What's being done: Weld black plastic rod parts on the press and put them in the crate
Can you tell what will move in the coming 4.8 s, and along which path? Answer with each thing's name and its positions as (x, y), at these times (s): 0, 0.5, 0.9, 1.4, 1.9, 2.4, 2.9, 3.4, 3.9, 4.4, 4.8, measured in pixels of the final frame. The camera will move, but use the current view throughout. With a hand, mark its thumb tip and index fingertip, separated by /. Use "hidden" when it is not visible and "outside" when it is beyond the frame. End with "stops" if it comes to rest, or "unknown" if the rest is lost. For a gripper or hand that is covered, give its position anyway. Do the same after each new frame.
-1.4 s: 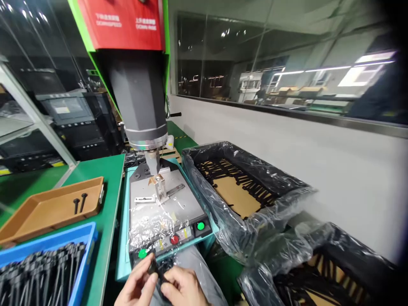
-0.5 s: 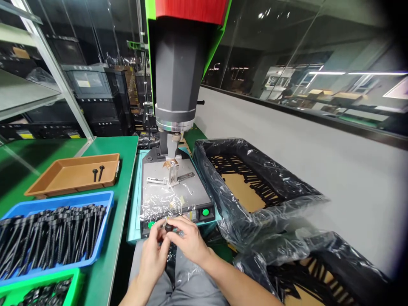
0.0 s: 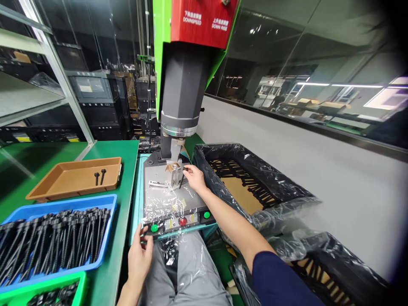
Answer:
black plastic rod with cap: (182, 177) (175, 174) (171, 173) (175, 171) stops
clear plastic film sheet: (175, 238) (175, 238) (175, 238) (176, 235) (172, 226) (173, 222) (171, 213) (163, 189) (158, 178) (159, 178) (160, 186)
left hand: (151, 236)/(140, 223) (149, 236)/(144, 224) (150, 235)/(147, 226) (149, 235)/(147, 226) (141, 223)/(138, 218) (146, 194)/(140, 193) (143, 187)/(141, 189) (137, 164)/(135, 165) (133, 156)/(132, 157) (134, 157)/(133, 159) (139, 159)/(135, 156)
right hand: (184, 172)/(183, 168) (176, 168)/(176, 165) (175, 166)/(174, 167) (181, 166)/(178, 165) (187, 188)/(190, 190) (188, 189)/(187, 190) (190, 182)/(190, 183) (183, 159)/(186, 159) (177, 152)/(180, 153) (178, 156)/(180, 155) (178, 159)/(179, 158)

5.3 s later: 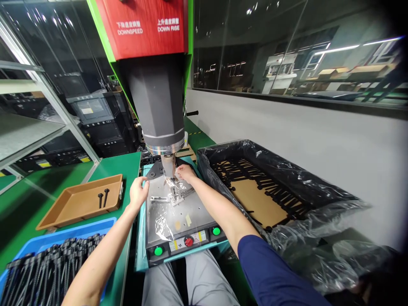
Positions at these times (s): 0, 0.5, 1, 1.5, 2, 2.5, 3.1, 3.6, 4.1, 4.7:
clear plastic film sheet: (164, 204) (165, 209) (165, 210) (170, 212) (173, 212) (170, 209) (170, 209) (170, 209) (170, 209) (170, 220)
left hand: (148, 181)/(148, 178) (178, 192)/(178, 179) (178, 191)/(178, 180) (179, 190)/(179, 180) (176, 190)/(177, 181) (148, 250)/(138, 237) (153, 247)/(142, 232) (154, 247)/(142, 234) unknown

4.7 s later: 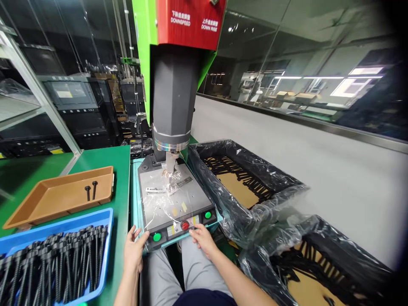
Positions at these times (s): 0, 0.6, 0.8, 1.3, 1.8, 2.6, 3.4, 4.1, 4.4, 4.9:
black plastic rod with cap: (170, 181) (170, 181) (170, 181) (170, 181) (170, 181) (170, 181) (170, 181) (170, 177) (173, 186) (163, 223)
clear plastic film sheet: (167, 208) (172, 215) (176, 222) (182, 240) (182, 248) (179, 251) (182, 247) (179, 250) stops
left hand: (147, 230)/(136, 225) (154, 239)/(144, 224) (157, 254)/(151, 241) (167, 274)/(163, 267) (162, 276)/(157, 269) (155, 283)/(152, 278) (163, 234)/(160, 221) (155, 231)/(152, 223) (153, 230)/(151, 223) (163, 234)/(162, 226)
right hand: (190, 230)/(193, 227) (202, 240)/(203, 243) (208, 252)/(210, 256) (220, 270)/(223, 274) (221, 266)/(219, 274) (219, 251)/(217, 253) (194, 200)/(190, 200) (170, 169)/(170, 168) (171, 185)/(175, 180) (155, 234)/(161, 221)

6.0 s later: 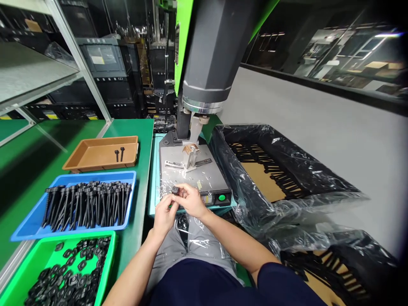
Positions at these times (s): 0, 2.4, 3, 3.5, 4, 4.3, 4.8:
black plastic rod: hidden hidden (283, 217) (189, 219) stops
small black plastic cap: hidden hidden (165, 212) (182, 218) (183, 216) (185, 216) (187, 216)
left hand: (178, 201)/(180, 201) (88, 254)/(86, 258) (169, 214)/(165, 208) (185, 222)/(182, 213) (188, 220)/(185, 212) (190, 220)/(188, 212) (192, 220)/(191, 212)

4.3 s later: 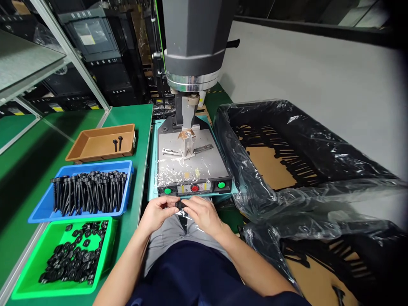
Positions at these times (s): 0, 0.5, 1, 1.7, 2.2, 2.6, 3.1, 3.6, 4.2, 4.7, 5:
clear plastic film sheet: (185, 194) (185, 194) (185, 194) (185, 194) (185, 194) (185, 194) (185, 194) (164, 207) (182, 202) (190, 192) (192, 191)
black plastic rod: (183, 206) (184, 206) (187, 198) (192, 181) (189, 140) stops
small black plastic cap: (178, 204) (182, 204) (186, 194) (190, 167) (189, 132) stops
left hand: (180, 209)/(179, 201) (181, 209)/(182, 201) (184, 200)/(185, 193) (174, 196)/(173, 185) (160, 198)/(161, 194) (160, 198)/(161, 194) (159, 197)/(161, 193) (159, 196)/(158, 192) (150, 179)/(150, 176) (158, 163)/(152, 161) (156, 161)/(151, 158)
right hand: (185, 208)/(180, 202) (187, 207)/(186, 212) (187, 200)/(184, 204) (190, 169)/(189, 164) (189, 135)/(190, 130) (185, 135)/(187, 131) (185, 132)/(185, 130) (191, 132)/(191, 131) (200, 159)/(203, 157) (203, 159)/(200, 159) (205, 156)/(204, 157)

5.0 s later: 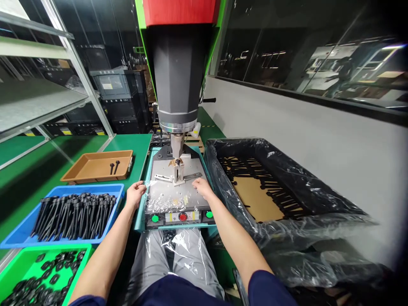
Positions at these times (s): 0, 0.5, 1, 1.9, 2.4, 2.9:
clear plastic film sheet: (172, 214) (180, 195) (188, 186) (192, 187) stops
left hand: (147, 185)/(143, 182) (155, 161)/(153, 163) (169, 152)/(166, 155) (173, 156)/(170, 159) (174, 157)/(170, 160) (170, 153)/(167, 157)
right hand: (193, 183)/(193, 184) (203, 160)/(206, 160) (212, 156)/(214, 157) (217, 161)/(216, 161) stops

